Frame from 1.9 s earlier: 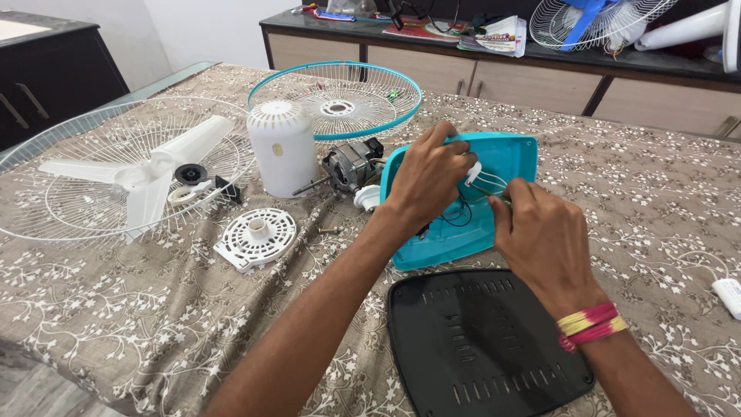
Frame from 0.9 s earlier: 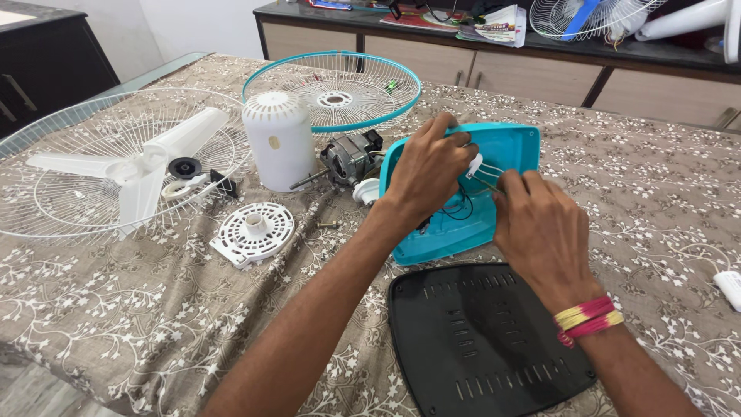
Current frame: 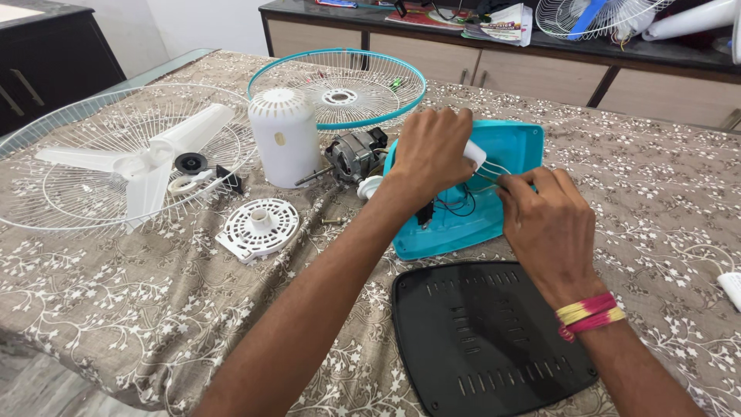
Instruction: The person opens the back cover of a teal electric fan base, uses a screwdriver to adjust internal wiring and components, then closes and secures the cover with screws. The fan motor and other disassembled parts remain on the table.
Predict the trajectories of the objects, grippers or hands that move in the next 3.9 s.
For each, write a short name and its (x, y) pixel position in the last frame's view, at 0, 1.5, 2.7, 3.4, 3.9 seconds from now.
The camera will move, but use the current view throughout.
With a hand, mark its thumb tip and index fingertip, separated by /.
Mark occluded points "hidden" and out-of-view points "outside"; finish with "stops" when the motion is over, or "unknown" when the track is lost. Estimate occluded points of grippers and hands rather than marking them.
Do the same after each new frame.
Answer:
green screwdriver: (501, 185) (498, 189) (534, 209) (532, 189) (535, 198)
white wired capacitor: (474, 154) (486, 157) (491, 162) (499, 166) (496, 172)
left hand: (462, 159)/(456, 135) (459, 158)/(454, 137) (481, 183)/(455, 143) (484, 185)/(455, 148) (481, 185)/(454, 150)
right hand: (500, 193)/(503, 185) (495, 183)/(509, 202) (492, 219)/(524, 222) (488, 188)/(510, 156) (491, 195)/(518, 154)

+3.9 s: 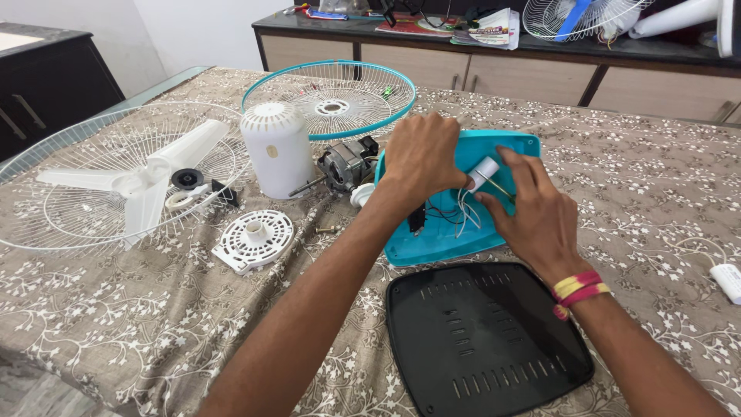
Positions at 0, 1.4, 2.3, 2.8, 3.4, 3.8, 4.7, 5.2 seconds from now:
teal fan base: (460, 197) (458, 189) (458, 189) (458, 189) (456, 190) (456, 189) (461, 220) (461, 221)
black base cover: (486, 338) (488, 335) (512, 223) (465, 205) (462, 200) (461, 196) (459, 232) (460, 233)
green screwdriver: (509, 197) (547, 264) (582, 273) stops
left hand: (467, 187)/(439, 154) (400, 215)/(397, 214) (431, 256)/(431, 231) (401, 207)/(385, 176) (403, 205)/(385, 170) (397, 199)/(380, 171) (386, 202)/(391, 196) (384, 195)/(384, 205)
right hand: (477, 197)/(501, 155) (529, 279)/(549, 280) (596, 226)/(571, 230) (538, 205)/(543, 196) (533, 196)/(539, 180) (526, 202)/(530, 187) (556, 177)/(531, 173) (528, 202)/(555, 233)

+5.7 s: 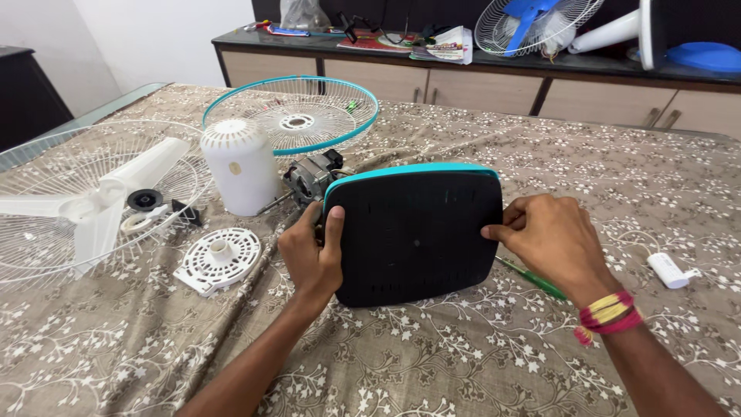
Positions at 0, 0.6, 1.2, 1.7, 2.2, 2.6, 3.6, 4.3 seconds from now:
teal fan base: (415, 229) (409, 228) (410, 227) (407, 226) (404, 227) (404, 231) (406, 225) (414, 212)
black base cover: (416, 237) (413, 232) (415, 233) (411, 234) (408, 236) (408, 238) (409, 232) (418, 219)
left hand: (338, 206)/(331, 208) (339, 202)/(331, 223) (341, 210)/(339, 219) (335, 206)/(336, 216) (344, 202)/(339, 221) (345, 201)/(338, 223) (380, 232)/(346, 199) (340, 232)/(343, 201)
right hand: (486, 237)/(504, 233) (487, 219)/(499, 208) (505, 169)/(469, 180) (493, 162)/(495, 206) (494, 165)/(493, 206) (471, 167)/(477, 186) (446, 257)/(462, 209) (455, 238)/(468, 203)

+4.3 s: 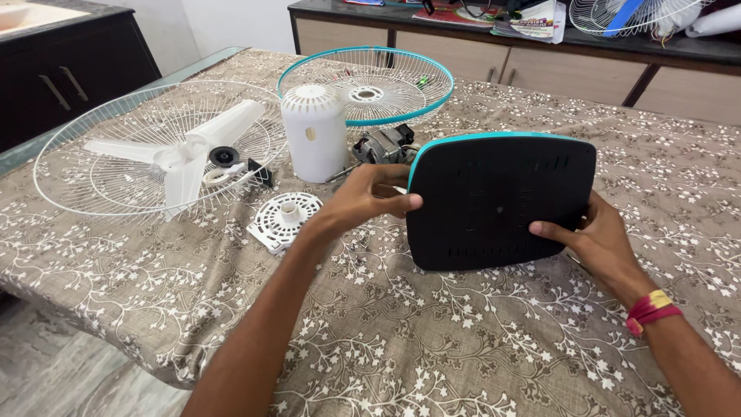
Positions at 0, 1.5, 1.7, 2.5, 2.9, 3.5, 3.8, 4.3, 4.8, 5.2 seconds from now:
green screwdriver: (633, 290) (633, 290) (633, 290) (633, 290) (633, 290) (606, 281) (601, 279) (547, 209) (460, 193) (450, 187)
small silver screw: hidden (426, 206) (430, 212) (433, 165) stops
left hand: (419, 207)/(419, 176) (425, 207)/(418, 189) (424, 209)/(407, 184) (430, 184)/(424, 150) (427, 190)/(428, 146) (433, 189)/(426, 157) (428, 174)/(426, 155) (426, 170)/(427, 163) (426, 171)/(427, 154) (427, 172)/(428, 153)
right hand: (534, 231)/(552, 195) (486, 208)/(491, 185) (434, 217)/(430, 199) (435, 165)/(440, 159) (431, 173)/(441, 165) (507, 179)/(530, 203) (604, 286)/(616, 273) (532, 210)/(538, 197) (461, 203)/(465, 186) (453, 204)/(460, 181)

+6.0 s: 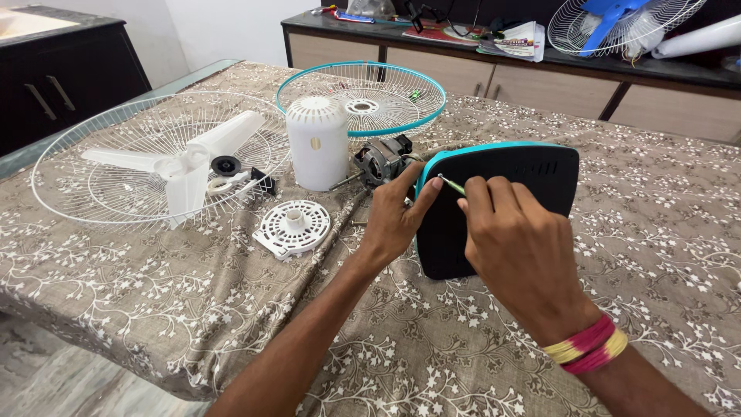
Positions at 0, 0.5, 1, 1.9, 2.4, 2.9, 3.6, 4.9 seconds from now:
green screwdriver: (462, 191) (455, 196) (443, 190) (443, 188) (436, 187) (460, 223) (502, 292) (492, 327)
left hand: (439, 180)/(434, 177) (446, 195)/(430, 173) (445, 205)/(420, 167) (453, 207)/(429, 162) (444, 207)/(418, 165) (448, 206)/(428, 161) (370, 231)/(375, 225) (469, 257)/(457, 253)
right hand: (465, 203)/(481, 204) (450, 211)/(477, 215) (463, 203)/(481, 206) (469, 202)/(476, 190) (457, 214)/(470, 211) (448, 195)/(451, 197) (479, 297)/(511, 313) (467, 261)/(472, 249)

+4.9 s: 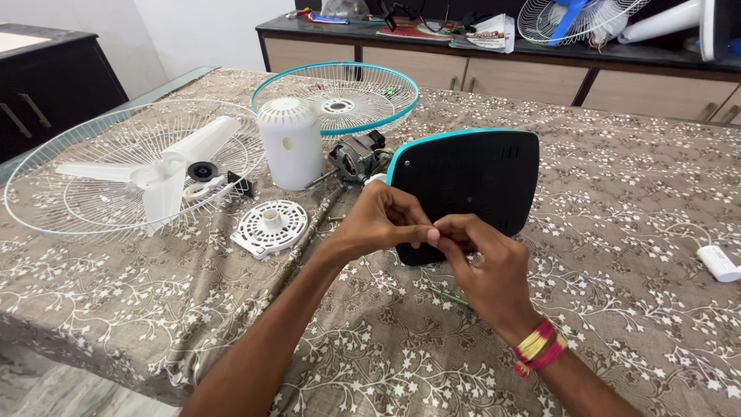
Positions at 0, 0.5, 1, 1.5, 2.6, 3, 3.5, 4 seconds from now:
green screwdriver: (459, 301) hidden hidden hidden hidden (460, 269) (449, 283) (451, 284)
small silver screw: (437, 235) (414, 258) (412, 258) (409, 256) (411, 257) (411, 257) (414, 258) (417, 258)
left hand: (434, 236)/(425, 235) (397, 251)/(382, 226) (399, 241)/(387, 228) (401, 241)/(392, 227) (416, 237)/(402, 219) (410, 252)/(404, 208) (424, 238)/(407, 238) (425, 238)/(409, 240)
right hand: (432, 240)/(436, 228) (426, 264)/(419, 254) (416, 263)/(413, 256) (413, 259)/(415, 253) (434, 293)/(455, 289) (460, 274)/(469, 279) (444, 280)/(452, 279) (446, 281)/(455, 281)

